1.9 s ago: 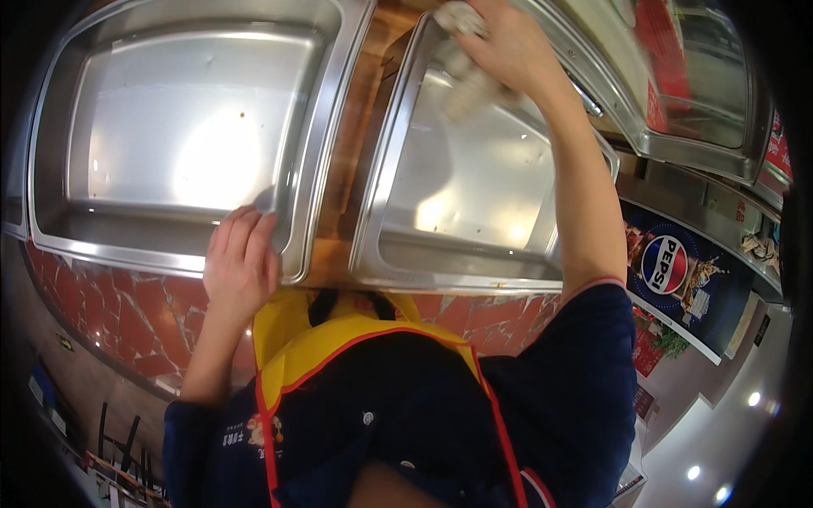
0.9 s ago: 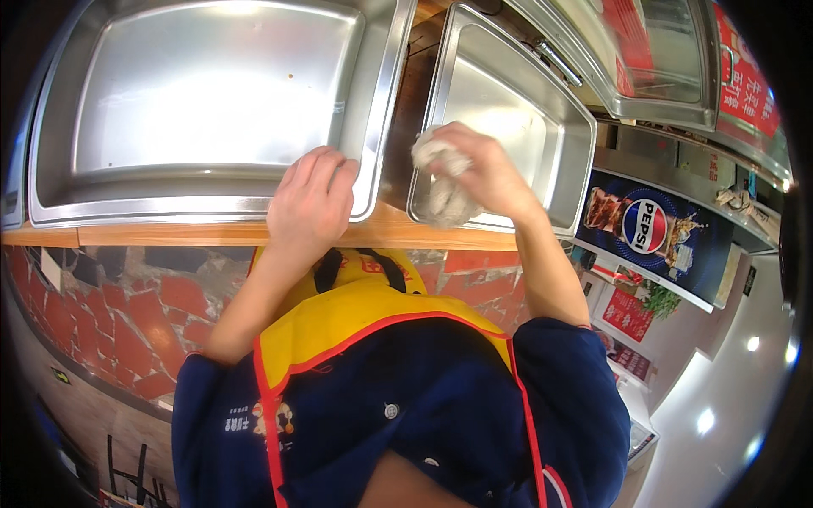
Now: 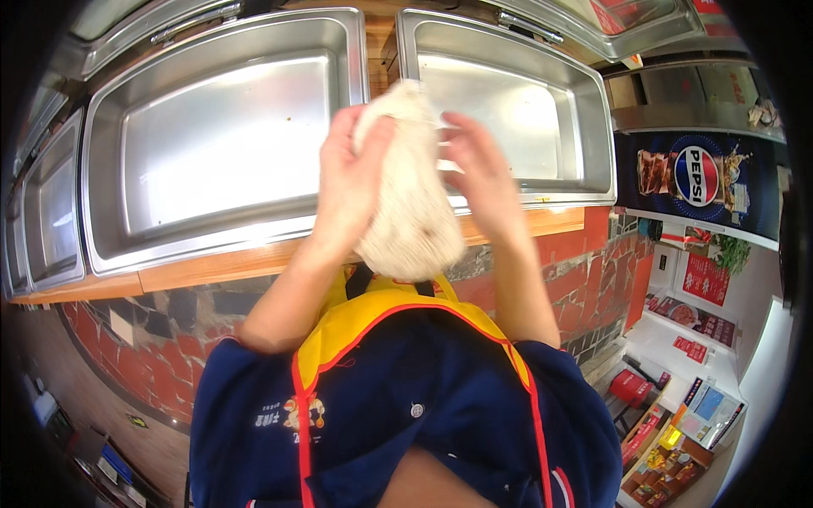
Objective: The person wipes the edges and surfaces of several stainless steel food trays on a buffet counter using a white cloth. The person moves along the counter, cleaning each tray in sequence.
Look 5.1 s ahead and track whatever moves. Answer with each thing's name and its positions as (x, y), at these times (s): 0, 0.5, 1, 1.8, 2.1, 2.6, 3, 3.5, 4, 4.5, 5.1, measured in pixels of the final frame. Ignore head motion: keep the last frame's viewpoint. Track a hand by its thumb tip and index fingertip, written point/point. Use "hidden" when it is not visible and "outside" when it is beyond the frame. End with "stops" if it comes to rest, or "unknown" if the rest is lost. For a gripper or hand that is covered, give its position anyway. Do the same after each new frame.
white cleaning cloth: (406, 184) (380, 150) (376, 144) (384, 107) (385, 89) (377, 66) (375, 63) (385, 82) (395, 191) (395, 157) (391, 128)
left hand: (404, 125)/(394, 113) (394, 74)/(394, 71) (384, 86)/(383, 86) (386, 111)/(393, 103) (385, 104)/(393, 93) (382, 34)/(386, 23) (378, 48)/(385, 39) (384, 109)/(394, 90) (398, 231)/(405, 196) (396, 180)/(399, 156) (395, 155)/(395, 129)
right hand: (450, 144)/(444, 119) (410, 163)/(412, 152) (402, 177)/(404, 162) (404, 186)/(405, 169) (403, 189)/(403, 170) (404, 189)/(405, 172) (403, 185)/(406, 171) (421, 187)/(425, 172) (460, 202)/(460, 195) (460, 198)/(460, 192) (449, 196)/(449, 190)

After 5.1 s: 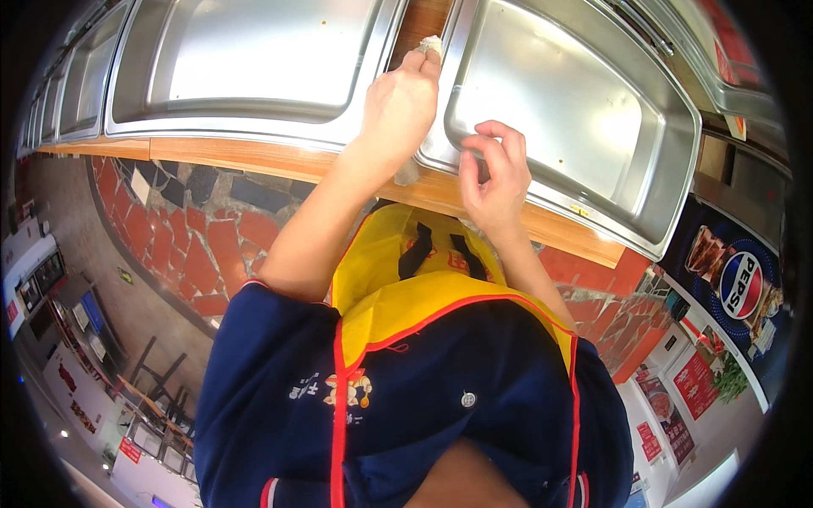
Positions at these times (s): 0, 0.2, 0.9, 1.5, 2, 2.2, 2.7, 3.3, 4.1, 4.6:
white cleaning cloth: (427, 57) (419, 66) (402, 114) (428, 46) (419, 93) (418, 92) (410, 80) (416, 90) (404, 123) (401, 129)
left hand: (422, 88)/(432, 59) (421, 101)/(443, 72) (412, 143)/(422, 109) (416, 75)/(438, 52) (413, 126)/(429, 90) (416, 120)/(424, 87) (414, 111)/(427, 82) (411, 147)/(425, 103) (361, 101)/(359, 87) (357, 104)/(357, 91)
right hand: (468, 156)/(470, 148) (470, 152)/(471, 145) (472, 156)/(474, 150) (467, 152)/(465, 147) (467, 156)/(470, 152) (470, 158)/(473, 154) (469, 158)/(473, 154) (427, 69)/(425, 83) (410, 33)/(411, 34) (407, 45)/(410, 51)

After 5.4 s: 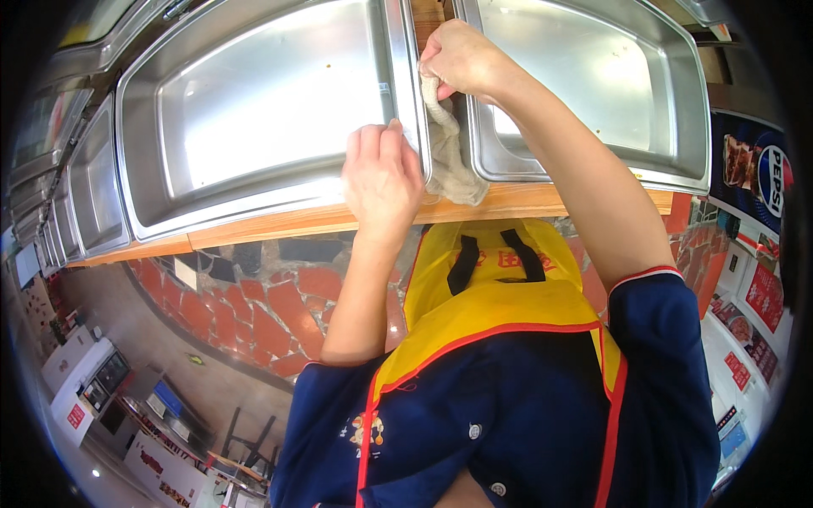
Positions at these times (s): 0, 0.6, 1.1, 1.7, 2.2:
white cleaning cloth: (448, 150) (447, 119) (442, 124) (527, 219) (495, 201)
left hand: (399, 141)/(400, 126) (404, 143)/(405, 126) (395, 134)/(395, 122) (490, 221)/(485, 201) (478, 198)/(476, 187)
right hand: (427, 65)/(427, 68) (425, 28)/(427, 35) (442, 160)/(440, 163) (563, 186)/(557, 184) (507, 189)/(503, 173)

